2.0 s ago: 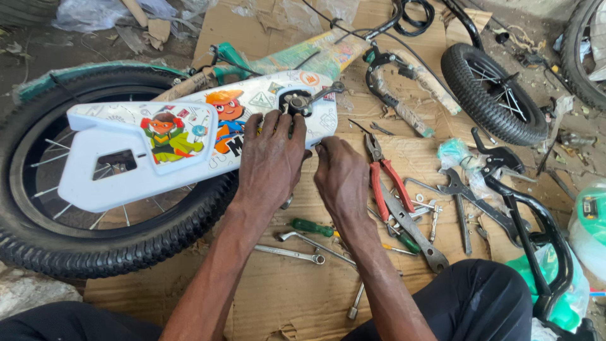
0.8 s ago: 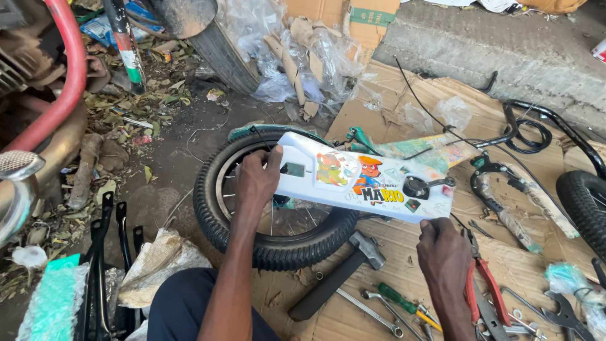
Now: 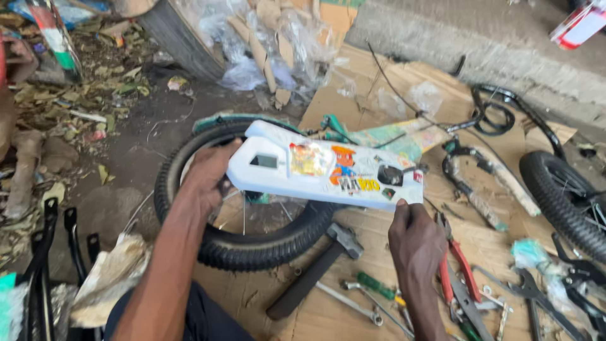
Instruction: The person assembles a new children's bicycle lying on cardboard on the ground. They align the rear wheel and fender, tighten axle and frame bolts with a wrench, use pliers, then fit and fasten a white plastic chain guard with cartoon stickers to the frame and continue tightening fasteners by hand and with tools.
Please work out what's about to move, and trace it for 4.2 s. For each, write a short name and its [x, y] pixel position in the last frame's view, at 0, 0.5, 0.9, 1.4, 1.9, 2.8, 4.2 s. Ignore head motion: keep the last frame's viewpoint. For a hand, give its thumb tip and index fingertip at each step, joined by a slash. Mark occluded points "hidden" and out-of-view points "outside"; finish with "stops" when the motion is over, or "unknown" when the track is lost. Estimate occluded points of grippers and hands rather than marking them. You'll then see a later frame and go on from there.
white plastic chain guard with cartoon stickers: [327, 172] [317, 165] [336, 126] [319, 142] [321, 166] [312, 171] [292, 187]
left hand: [240, 139]/[249, 151] [247, 137]/[252, 150] [250, 145]/[246, 148] [216, 118]/[234, 121] [239, 130]/[223, 116] [262, 151]/[245, 137] [319, 141]/[305, 128]
right hand: [401, 201]/[404, 217] [293, 198]/[299, 132] [307, 157]/[324, 76] [293, 178]/[300, 102] [279, 202]/[272, 128] [360, 213]/[368, 197] [474, 172]/[490, 183]

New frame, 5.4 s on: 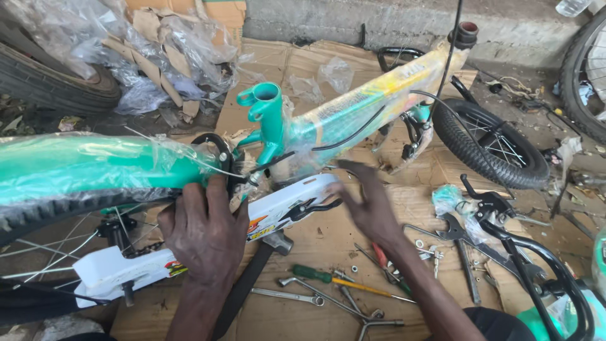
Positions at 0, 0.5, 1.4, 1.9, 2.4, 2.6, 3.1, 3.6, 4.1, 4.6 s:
white plastic chain guard with cartoon stickers: [194, 244] [203, 249] [207, 232] [203, 232] [199, 232] [198, 242] [207, 248] [201, 249] [210, 243] [214, 236]
teal children's bicycle frame with rear wheel: [279, 147] [289, 154] [272, 139] [273, 140] [270, 132] [270, 132] [277, 132] [274, 132] [278, 130] [279, 132]
long flat steel multi-hole spanner: [414, 275] [414, 275] [414, 275] [414, 275] [414, 275] [408, 267] [393, 250] [393, 261] [394, 261] [421, 233]
red-handled pliers: [381, 254] [381, 254] [381, 254] [381, 254] [381, 254] [381, 254] [381, 254] [381, 254] [373, 216] [378, 209]
left hand: [245, 200]/[217, 174] [246, 207]/[226, 185] [237, 196]/[216, 164] [246, 198]/[213, 164] [274, 222]/[259, 187] [261, 218]/[260, 200] [264, 223]/[267, 201] [259, 225]/[266, 203] [263, 222]/[268, 200] [267, 230]/[267, 195]
right hand: [335, 189]/[341, 166] [327, 200]/[330, 179] [324, 201]/[332, 170] [327, 195]/[328, 172] [325, 193]/[329, 171] [328, 196]/[330, 174] [402, 268]/[418, 252] [397, 276]/[418, 254] [407, 260]/[408, 253] [447, 255]/[452, 232]

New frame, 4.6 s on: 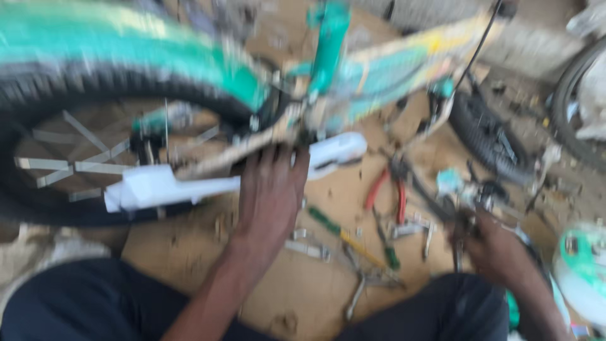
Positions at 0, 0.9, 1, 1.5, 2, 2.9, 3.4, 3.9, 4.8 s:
white plastic chain guard with cartoon stickers: [232, 182] [236, 182] [235, 180] [233, 182] [230, 179] [222, 180] [226, 177] [296, 154] [221, 181]
teal children's bicycle frame with rear wheel: [327, 83] [331, 79] [329, 80] [329, 84] [326, 81] [316, 82] [299, 76] [296, 73] [308, 82]
long flat steel multi-hole spanner: [437, 204] [399, 121] [398, 115] [423, 123] [394, 138] [397, 181] [333, 282] [327, 264] [327, 264]
left hand: [294, 181]/[300, 147] [298, 172]/[297, 151] [295, 170]/[295, 146] [295, 170]/[295, 148] [295, 164]/[297, 136] [289, 162]/[288, 134] [288, 167]/[283, 135] [291, 161]/[272, 160] [324, 145]/[317, 128]
right hand: [448, 229]/[454, 210] [378, 140]/[336, 108] [396, 132]/[357, 108] [411, 143]/[375, 112] [414, 162]/[403, 129] [394, 207]/[395, 192] [346, 278]/[346, 269] [478, 242]/[474, 231] [460, 240]/[450, 231]

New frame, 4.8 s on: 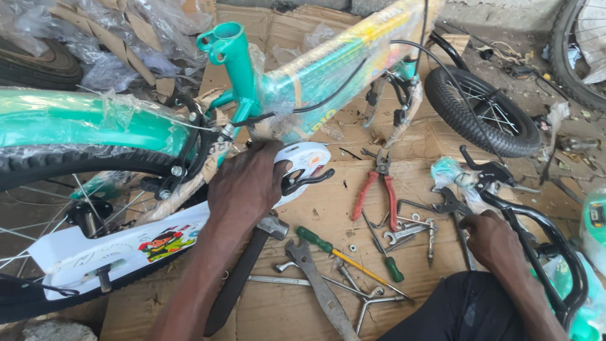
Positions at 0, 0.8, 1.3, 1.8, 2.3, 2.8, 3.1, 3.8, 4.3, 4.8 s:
teal children's bicycle frame with rear wheel: [256, 102] [268, 109] [272, 108] [274, 105] [276, 104] stops
small metal screw: hidden [310, 152] [298, 157] [299, 154] [297, 154] [294, 154] hidden hidden hidden hidden
left hand: [288, 165]/[278, 148] [293, 176]/[286, 151] [294, 178]/[288, 151] [292, 175]/[287, 149] [294, 177]/[289, 155] [295, 174]/[286, 155] [295, 174]/[281, 154] [293, 171]/[287, 155] stops
right hand: [471, 229]/[460, 221] [317, 155]/[311, 148] [307, 160]/[299, 152] [309, 157]/[302, 150] [306, 156]/[300, 149] [302, 150]/[299, 147] [298, 157]/[298, 149] [302, 153]/[296, 146] [310, 153]/[298, 148] [318, 156]/[303, 150]

